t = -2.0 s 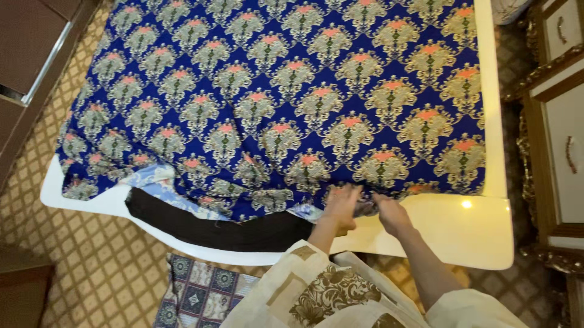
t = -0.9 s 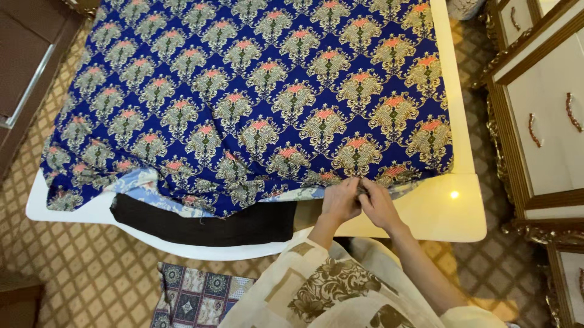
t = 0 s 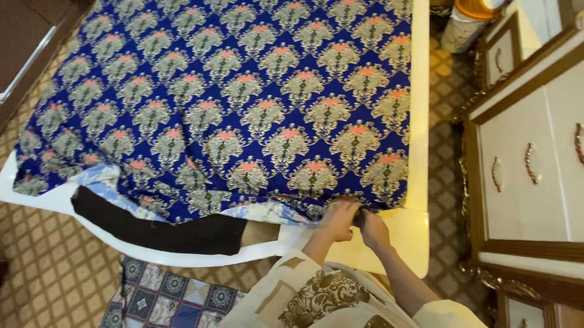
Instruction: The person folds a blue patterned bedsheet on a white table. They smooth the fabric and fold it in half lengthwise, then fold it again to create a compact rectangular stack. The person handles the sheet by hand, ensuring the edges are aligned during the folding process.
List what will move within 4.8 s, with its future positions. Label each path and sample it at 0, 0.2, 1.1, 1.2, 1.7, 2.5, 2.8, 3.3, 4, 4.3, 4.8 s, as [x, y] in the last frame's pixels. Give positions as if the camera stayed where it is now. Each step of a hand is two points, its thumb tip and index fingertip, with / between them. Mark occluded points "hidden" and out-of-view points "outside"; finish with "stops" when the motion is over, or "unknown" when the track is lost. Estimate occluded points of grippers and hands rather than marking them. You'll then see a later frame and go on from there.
blue patterned bedsheet: [233, 109] [234, 109] [235, 116] [238, 115] [255, 116] [264, 129] [271, 125] [301, 119] [310, 133] [318, 130] [344, 108]
left hand: [349, 232]/[355, 203] [360, 233]/[373, 210] [363, 232]/[362, 215] [363, 227]/[360, 213] [389, 231]/[387, 209] [423, 253]/[430, 230] [425, 248]/[424, 237] [450, 215]/[443, 211] [415, 220]/[404, 222] [433, 216]/[421, 211] [429, 182]/[425, 184]
right hand: [360, 218]/[362, 218] [364, 222]/[367, 222] [372, 239]/[374, 229] [379, 240]/[381, 232] [418, 224]/[411, 219] [423, 246]/[425, 237] [433, 252]/[434, 230] [445, 218]/[442, 201] [455, 205]/[447, 202] [451, 207]/[446, 206] [461, 177]/[447, 173]

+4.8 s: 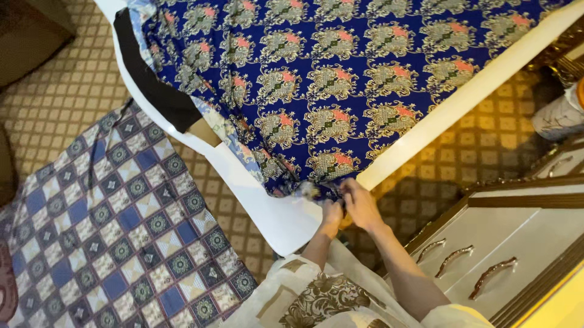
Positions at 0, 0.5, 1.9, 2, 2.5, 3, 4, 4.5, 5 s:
blue patterned bedsheet: [315, 73] [324, 82] [352, 58] [352, 58] [351, 61] [362, 58] [379, 44] [382, 42] [386, 35]
left hand: [345, 194]/[345, 195] [346, 209]/[348, 211] [345, 182]/[343, 174] [343, 180]/[340, 174] [403, 185]/[392, 153] [398, 169]/[398, 163] [449, 138]/[448, 113] [434, 127]/[433, 127] [428, 126]/[428, 127]
right hand: [347, 198]/[342, 188] [364, 204]/[352, 193] [395, 177]/[390, 176] [398, 174]/[394, 173] [405, 164]/[402, 160] [410, 175]/[409, 170] [440, 125]/[437, 127] [437, 135]/[430, 129] [464, 131]/[455, 125]

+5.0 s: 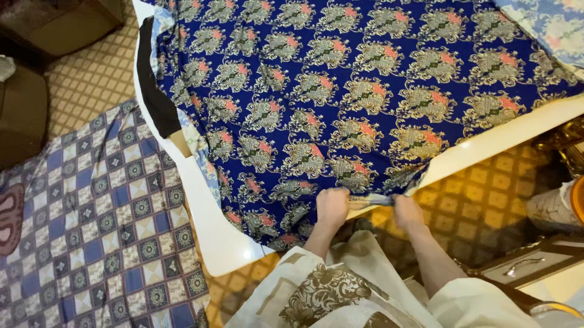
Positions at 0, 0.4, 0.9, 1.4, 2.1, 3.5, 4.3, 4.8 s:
blue patterned bedsheet: [333, 100] [347, 97] [343, 89] [337, 90] [358, 84] [360, 83] [380, 72] [390, 71]
left hand: [345, 198]/[346, 198] [392, 207]/[397, 185] [397, 189]/[400, 181] [384, 188]/[386, 185] [444, 185]/[447, 156] [426, 179]/[414, 172] [511, 147]/[503, 122] [498, 143]/[492, 142]
right hand: [397, 207]/[392, 198] [394, 196]/[394, 197] [400, 189]/[402, 192] [423, 193]/[421, 186] [436, 169]/[431, 164] [480, 151]/[474, 147] [473, 134]/[469, 140] [496, 152]/[495, 145]

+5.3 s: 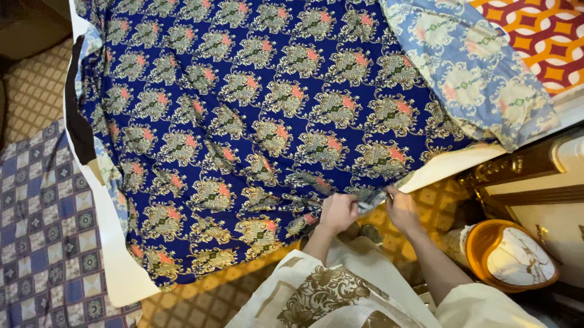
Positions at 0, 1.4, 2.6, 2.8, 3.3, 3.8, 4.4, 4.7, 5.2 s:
blue patterned bedsheet: [260, 123] [264, 110] [313, 68] [314, 59] [327, 64] [342, 63] [351, 59] [351, 59] [358, 58]
left hand: [355, 208]/[355, 203] [408, 196]/[404, 192] [477, 155]/[472, 156] [468, 142]/[465, 144] [444, 138]/[435, 135] [453, 132]/[446, 134] [472, 130]/[471, 115] [481, 126]/[479, 112] [510, 121]/[505, 104]
right hand: [388, 198]/[385, 189] [409, 193]/[407, 192] [473, 158]/[468, 158] [466, 147]/[464, 147] [466, 139]/[463, 128] [459, 157]/[462, 155] [487, 138]/[490, 125] [510, 124]/[539, 105] [565, 96]/[570, 98]

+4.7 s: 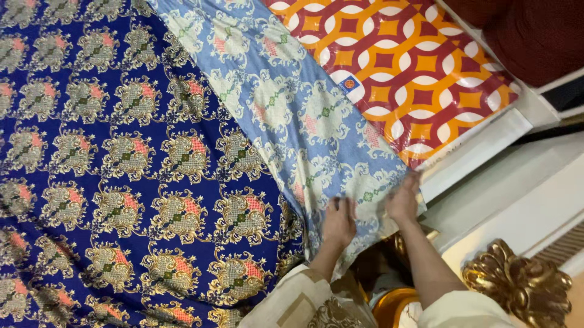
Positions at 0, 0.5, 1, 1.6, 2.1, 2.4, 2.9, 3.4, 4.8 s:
blue patterned bedsheet: [173, 164] [181, 162] [187, 154] [127, 182] [46, 207] [38, 212] [66, 210] [57, 193] [76, 185]
left hand: [349, 218]/[346, 198] [385, 199]/[379, 175] [394, 144]/[387, 130] [333, 174]/[316, 136] [258, 220]/[238, 174] [223, 252]/[202, 210] [231, 263]/[231, 235] [281, 231]/[254, 191] [261, 238]/[246, 202]
right hand: [392, 194]/[416, 171] [438, 165]/[444, 166] [402, 193]/[403, 184] [364, 229]/[370, 213] [305, 281]/[307, 265] [272, 308]/[276, 293] [269, 316]/[275, 303] [311, 294]/[317, 287] [309, 296]/[322, 280]

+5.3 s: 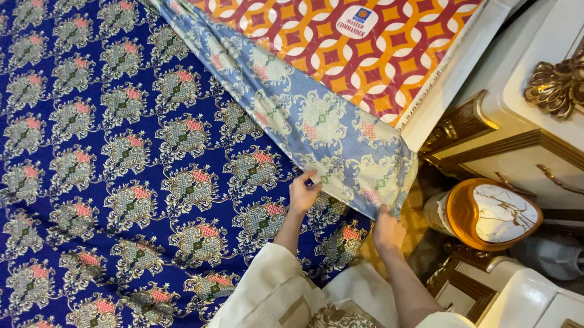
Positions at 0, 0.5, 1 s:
left hand: [321, 186]/[315, 170] [321, 188]/[318, 180] [325, 218]/[319, 201]
right hand: [383, 218]/[383, 212] [380, 221]/[379, 219] [345, 235]/[345, 206]

